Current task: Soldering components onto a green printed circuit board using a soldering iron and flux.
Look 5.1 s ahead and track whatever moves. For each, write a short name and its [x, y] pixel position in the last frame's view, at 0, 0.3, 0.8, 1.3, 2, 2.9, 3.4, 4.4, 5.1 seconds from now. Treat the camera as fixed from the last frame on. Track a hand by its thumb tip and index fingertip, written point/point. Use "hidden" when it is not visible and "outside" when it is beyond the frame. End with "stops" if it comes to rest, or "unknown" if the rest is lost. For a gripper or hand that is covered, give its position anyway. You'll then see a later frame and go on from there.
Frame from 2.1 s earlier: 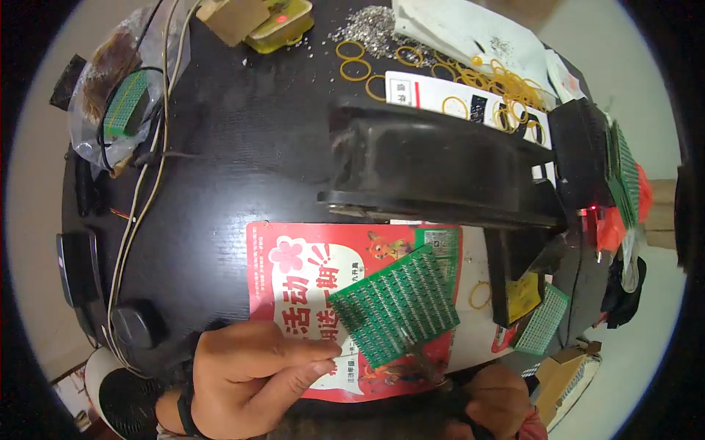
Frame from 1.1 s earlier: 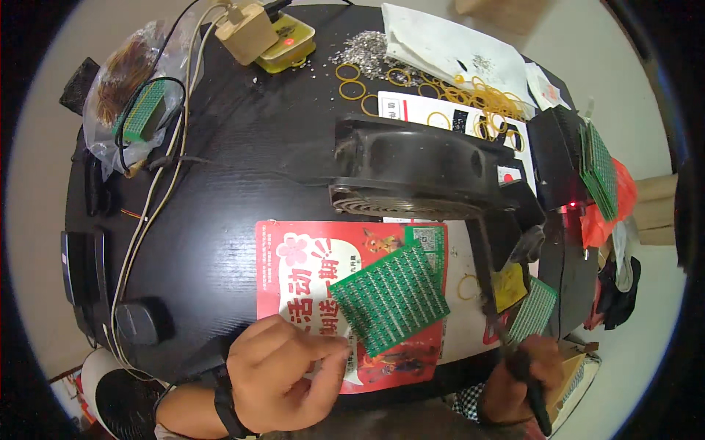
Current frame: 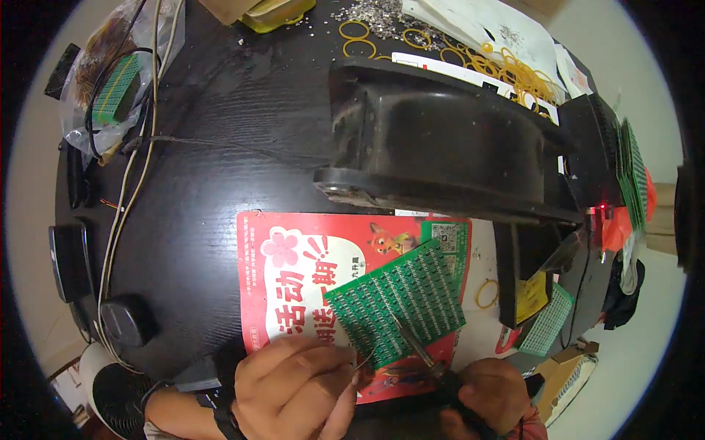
black-handled soldering iron: [446, 382] [455, 388] [449, 388] [448, 389] [450, 390] [446, 392] stops
thin solder wire: [362, 363] [381, 360] [382, 356] [386, 355] [389, 352] [388, 346] [331, 380] [377, 359] [389, 357]
left hand: [360, 374]/[366, 369] [366, 377]/[373, 371] [365, 373]/[376, 366] [368, 372]/[378, 366] [372, 371]/[385, 362] [368, 366]/[385, 353] [310, 381]/[284, 376] [357, 377]/[365, 370] [364, 381]/[383, 365]
right hand: [425, 409]/[447, 400] [425, 412]/[447, 402] [424, 416]/[445, 405] [424, 417]/[443, 404] [427, 419]/[444, 404] [419, 413]/[431, 404] [434, 422]/[452, 409] [436, 426]/[452, 412] [438, 431]/[453, 418]

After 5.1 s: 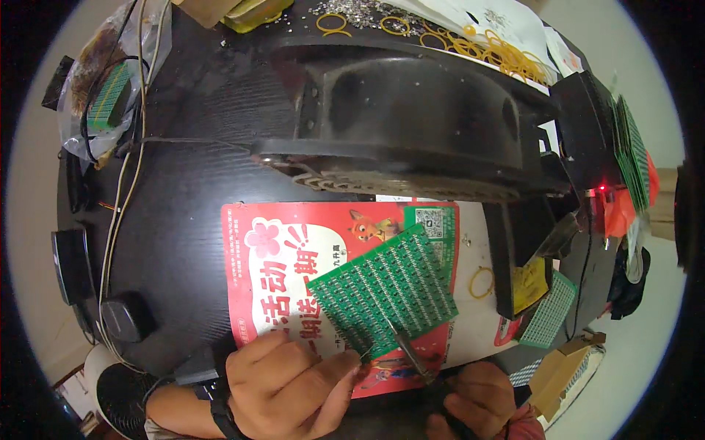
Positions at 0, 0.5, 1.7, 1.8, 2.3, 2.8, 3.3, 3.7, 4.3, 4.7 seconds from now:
thin solder wire: [366, 352] [370, 349] [370, 353] [370, 352] [373, 351] [379, 349] [379, 352] [375, 353] [358, 366] [373, 363]
left hand: [344, 377]/[359, 361] [351, 368]/[366, 353] [355, 366]/[362, 357] [353, 367]/[362, 355] [355, 368]/[371, 352] [357, 368]/[375, 351] [355, 368]/[373, 353] [359, 368]/[368, 354] [321, 380]/[328, 376] [351, 380]/[362, 373]
right hand: [428, 425]/[441, 412] [427, 426]/[439, 415] [428, 422]/[447, 413] [435, 433]/[446, 419] [439, 434]/[445, 419] [437, 433]/[446, 419] [436, 435]/[447, 420] [433, 437]/[446, 422] [425, 423]/[445, 416] [426, 431]/[447, 423]

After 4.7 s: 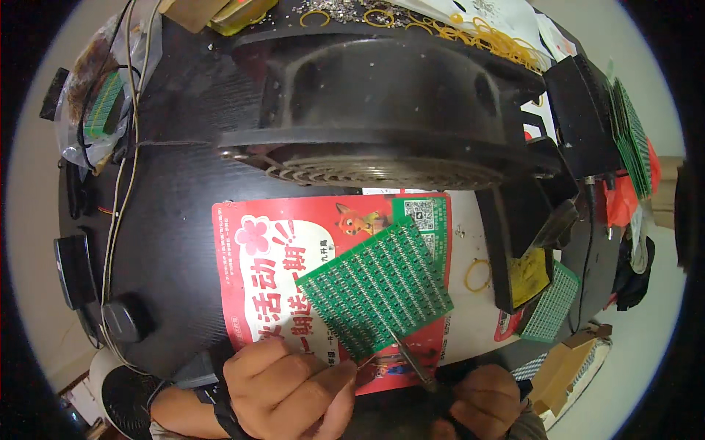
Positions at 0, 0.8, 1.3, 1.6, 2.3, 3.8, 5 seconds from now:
black-handled soldering iron: [437, 394] [440, 396] [445, 393] [448, 395] [450, 393] [485, 394] [449, 398]
thin solder wire: [365, 361] [368, 356] [375, 350] [377, 353] [372, 350] [366, 357] [365, 348]
left hand: [343, 378]/[353, 371] [345, 375]/[359, 360] [353, 371]/[364, 360] [354, 372]/[367, 360] [353, 376]/[366, 363] [342, 366]/[347, 356] [349, 371]/[353, 356]
right hand: [424, 430]/[445, 422] [435, 428]/[455, 416] [439, 426]/[458, 412] [443, 426]/[463, 412] [455, 419]/[472, 400] [478, 418]/[510, 387] [442, 418]/[471, 401]

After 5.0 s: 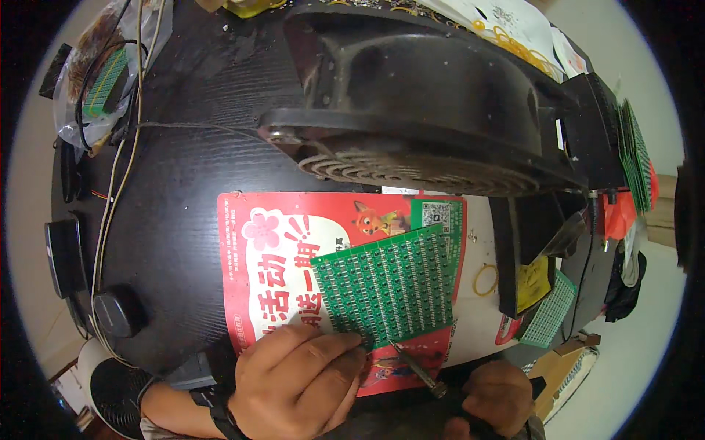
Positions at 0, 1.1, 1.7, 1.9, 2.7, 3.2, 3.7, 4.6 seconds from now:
black-handled soldering iron: [451, 399] [451, 396] [453, 393] [456, 395] [455, 387] [460, 385] [480, 390] [433, 356]
thin solder wire: [372, 349] [375, 349] [374, 350] [374, 351] [375, 349] [376, 351] [357, 348] [310, 305]
left hand: [355, 372]/[362, 357] [359, 370]/[365, 360] [358, 369]/[364, 358] [358, 368]/[364, 358] [359, 370]/[363, 359] [360, 368]/[365, 359] [336, 356]/[335, 346] [284, 320]/[286, 310]
right hand: [443, 420]/[473, 403] [451, 412]/[480, 392] [443, 418]/[472, 395] [455, 416]/[485, 388] [454, 410]/[485, 385] [435, 414]/[462, 390] [473, 422]/[512, 381] [418, 401]/[437, 371]

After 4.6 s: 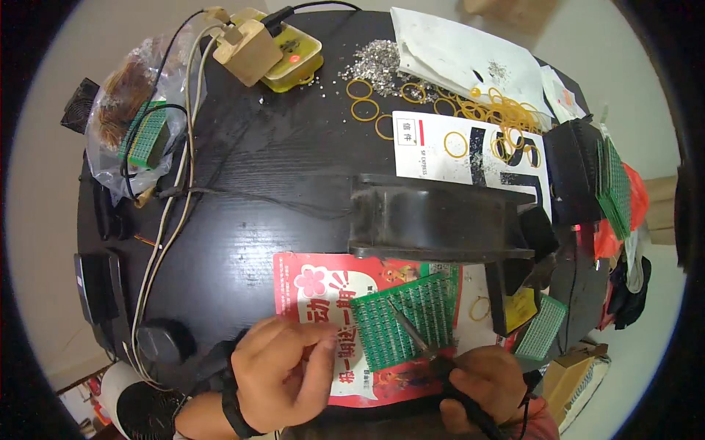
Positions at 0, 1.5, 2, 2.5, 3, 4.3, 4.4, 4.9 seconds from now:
black-handled soldering iron: [438, 364] [428, 363] [424, 367] [424, 369] [425, 374] [419, 375] stops
thin solder wire: [347, 331] [354, 328] [340, 339] [354, 340] [360, 341] [367, 341] stops
left hand: [327, 343]/[330, 335] [334, 352]/[342, 338] [326, 354]/[314, 342] [333, 360]/[331, 357] [340, 361]/[341, 354] [342, 364]/[350, 354] [346, 362]/[355, 353] [350, 364]/[362, 345]
right hand: [429, 400]/[441, 374] [412, 393]/[423, 371] [407, 395]/[420, 375] [408, 397]/[420, 375] [406, 396]/[419, 379] [403, 403]/[414, 389] [402, 404]/[413, 389] [400, 409]/[412, 393]

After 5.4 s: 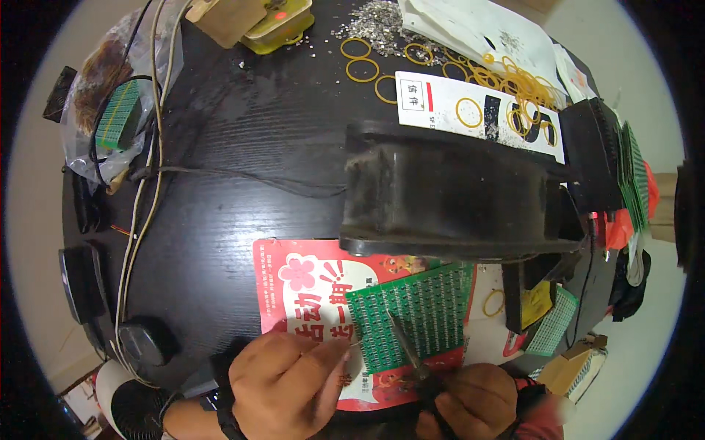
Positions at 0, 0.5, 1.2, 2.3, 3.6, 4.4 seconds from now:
thin solder wire: [357, 343] [357, 341] [364, 342] [356, 349] [365, 346] [371, 343]
left hand: [341, 359]/[347, 352] [340, 360]/[349, 342] [342, 363]/[357, 346] [333, 379]/[335, 360] [346, 367]/[357, 354] [351, 368]/[364, 349]

